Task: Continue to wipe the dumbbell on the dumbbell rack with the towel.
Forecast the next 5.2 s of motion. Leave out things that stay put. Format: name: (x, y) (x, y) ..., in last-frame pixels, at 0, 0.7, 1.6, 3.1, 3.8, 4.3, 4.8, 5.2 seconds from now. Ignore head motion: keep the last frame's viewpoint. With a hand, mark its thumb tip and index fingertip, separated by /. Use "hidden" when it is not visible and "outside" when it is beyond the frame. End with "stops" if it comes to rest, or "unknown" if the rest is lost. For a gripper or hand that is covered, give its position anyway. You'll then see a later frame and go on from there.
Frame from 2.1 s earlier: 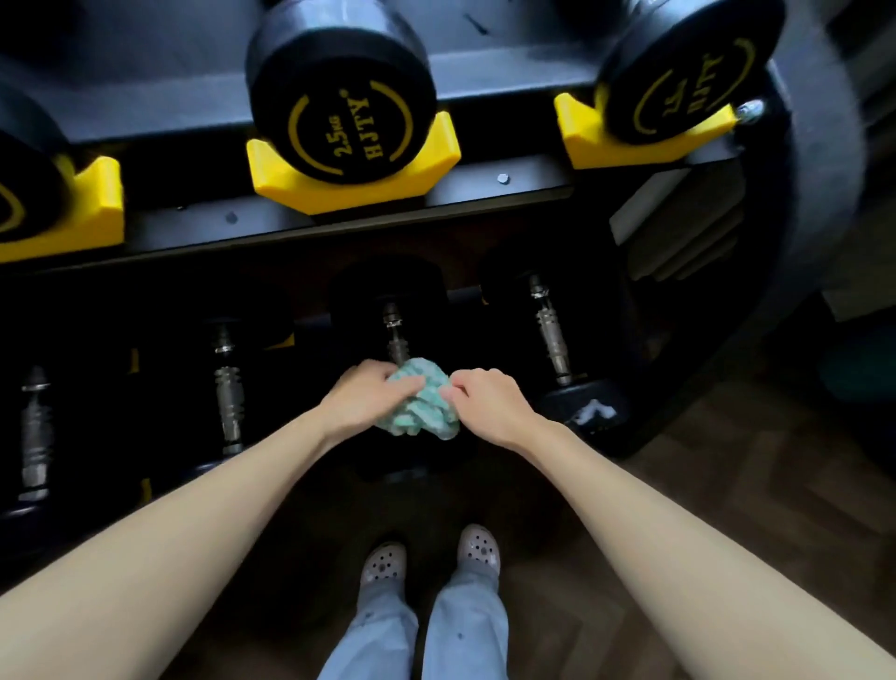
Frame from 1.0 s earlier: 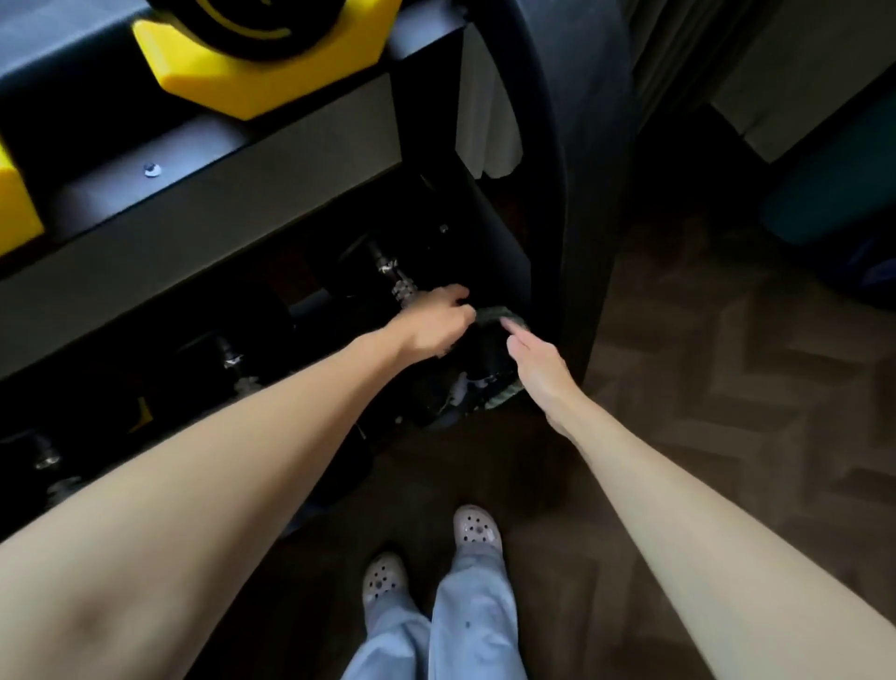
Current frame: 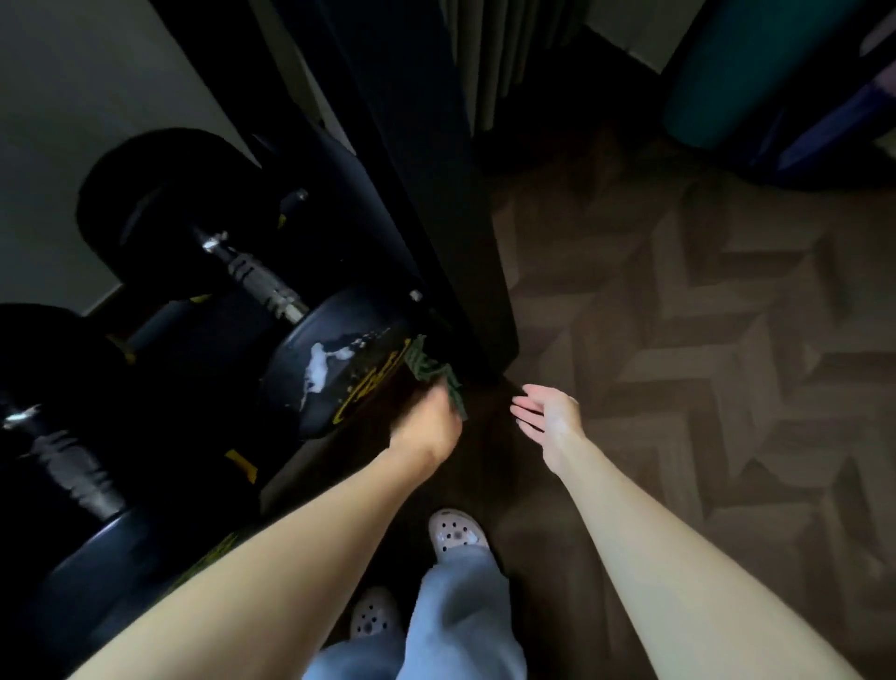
green and white striped towel: (435, 373) (429, 380) (542, 405) (335, 331) (299, 355) (273, 332) (360, 357) (349, 341)
left hand: (451, 399)/(446, 373) (457, 396)/(445, 385) (518, 390)/(522, 394) (377, 302)/(359, 288) unknown
right hand: (533, 401)/(520, 391) (479, 410)/(471, 401) (559, 388)/(541, 393) (422, 286)/(396, 289) (244, 403)/(223, 393) (280, 317)/(264, 286) (379, 266)/(352, 269) (364, 298)/(372, 269)

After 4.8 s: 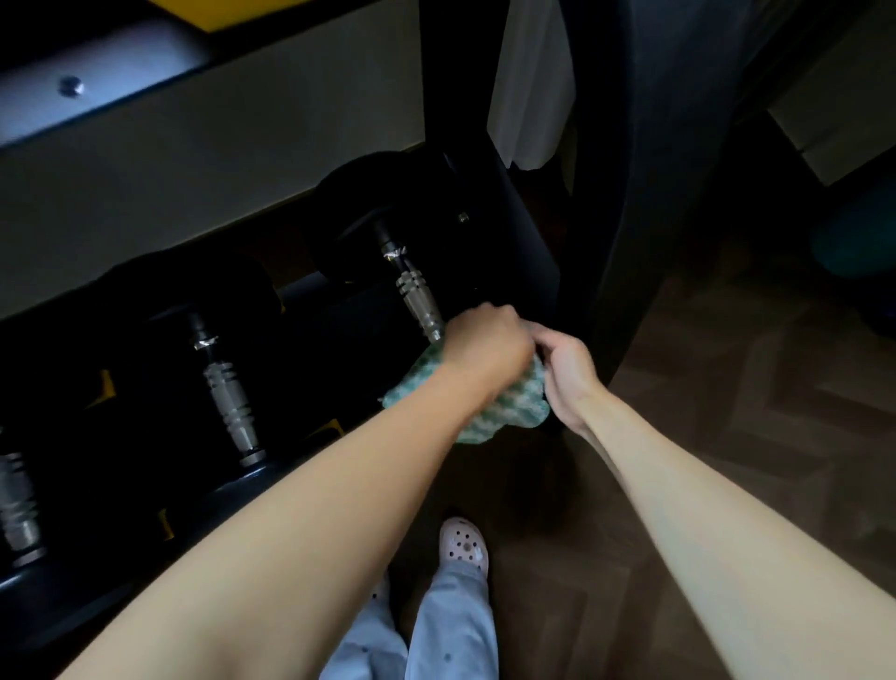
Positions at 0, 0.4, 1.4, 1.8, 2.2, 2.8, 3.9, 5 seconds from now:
green and white striped towel: (483, 400) (489, 392) (428, 433) (410, 423) (435, 404) (427, 458) (458, 484) (479, 396)
left hand: (505, 313)/(495, 319) (486, 348)/(478, 359) (410, 442)/(419, 435) (401, 433)/(412, 435) (425, 437)/(429, 478) (373, 454)/(383, 460) (412, 465)/(422, 474) (429, 373)/(429, 359)
right hand: (528, 329)/(501, 320) (514, 362)/(523, 332) (387, 402)/(387, 386) (411, 385)/(390, 381) (504, 423)/(466, 376) (454, 503)/(444, 507) (521, 461)/(493, 449) (518, 370)/(507, 401)

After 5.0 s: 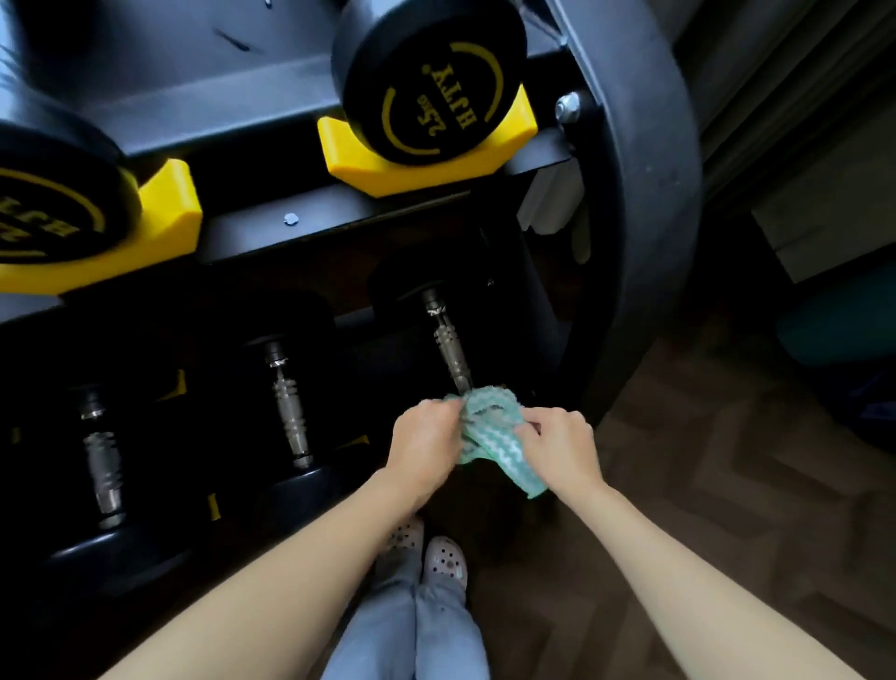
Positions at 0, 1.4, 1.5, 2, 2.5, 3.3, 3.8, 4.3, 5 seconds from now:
green and white striped towel: (494, 435) (455, 393) (456, 394) (486, 420) (530, 399) (474, 406) (515, 418) (454, 359) (476, 401)
left hand: (459, 413)/(459, 402) (439, 399)/(445, 400) (443, 404)/(443, 408) (472, 462)/(473, 416) (512, 412)/(519, 368) (460, 402)/(451, 404) (497, 404)/(497, 409) (455, 366)/(460, 367) (459, 438)/(454, 445)
right hand: (526, 419)/(515, 441) (468, 385)/(479, 375) (469, 393)/(479, 386) (514, 438)/(498, 422) (558, 415)/(544, 425) (513, 395)/(505, 389) (527, 433)/(514, 408) (464, 358)/(465, 367) (503, 423)/(513, 452)

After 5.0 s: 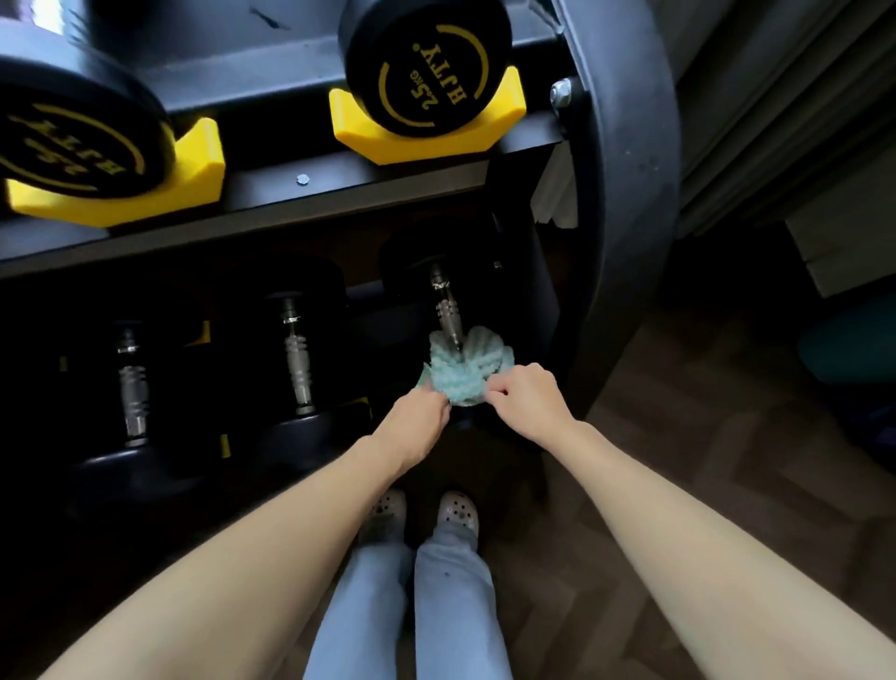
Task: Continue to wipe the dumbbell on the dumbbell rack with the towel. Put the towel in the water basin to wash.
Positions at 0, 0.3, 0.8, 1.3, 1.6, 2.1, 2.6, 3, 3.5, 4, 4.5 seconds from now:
green and white striped towel: (465, 367) (462, 387) (354, 437) outside outside (101, 470) (69, 484) (116, 477) outside outside outside
left hand: (445, 399)/(441, 407) (434, 426)/(434, 416) (326, 437)/(306, 453) outside outside (51, 481)/(82, 438) (35, 537)/(67, 487) (88, 513)/(112, 469) outside outside outside
right hand: (488, 389)/(494, 415) (490, 424)/(486, 433) (384, 426)/(369, 449) outside/(66, 384) outside (97, 467)/(123, 433) (88, 522)/(61, 490) (137, 505)/(131, 484) outside outside outside

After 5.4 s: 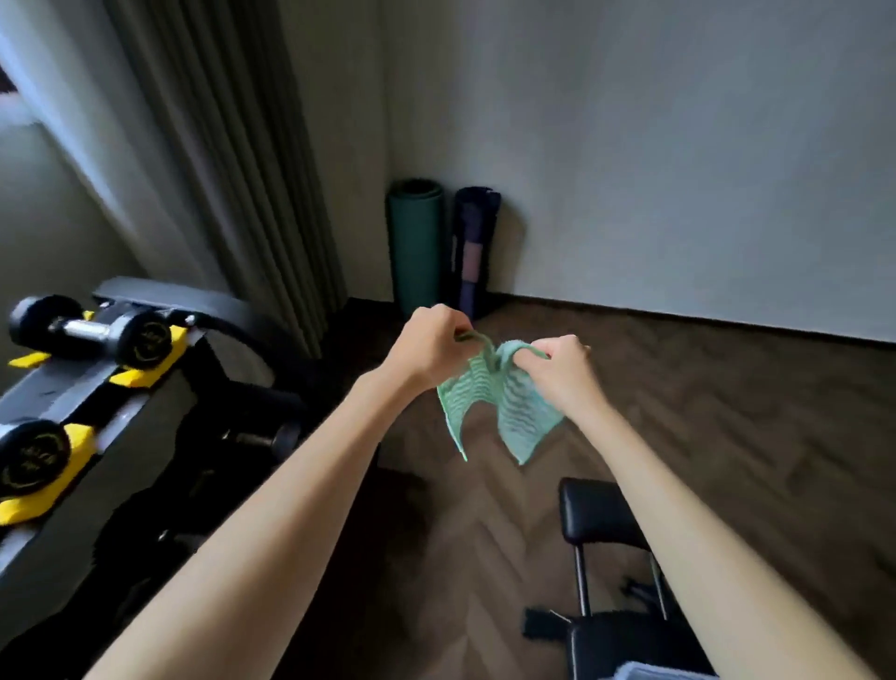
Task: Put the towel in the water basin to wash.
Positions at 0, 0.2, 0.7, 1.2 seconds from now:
green and white striped towel: (497, 397) (624, 431) outside outside
left hand: (476, 343)/(466, 345) (629, 361)/(597, 363) outside outside
right hand: (516, 353)/(541, 371) (663, 394)/(697, 418) outside outside

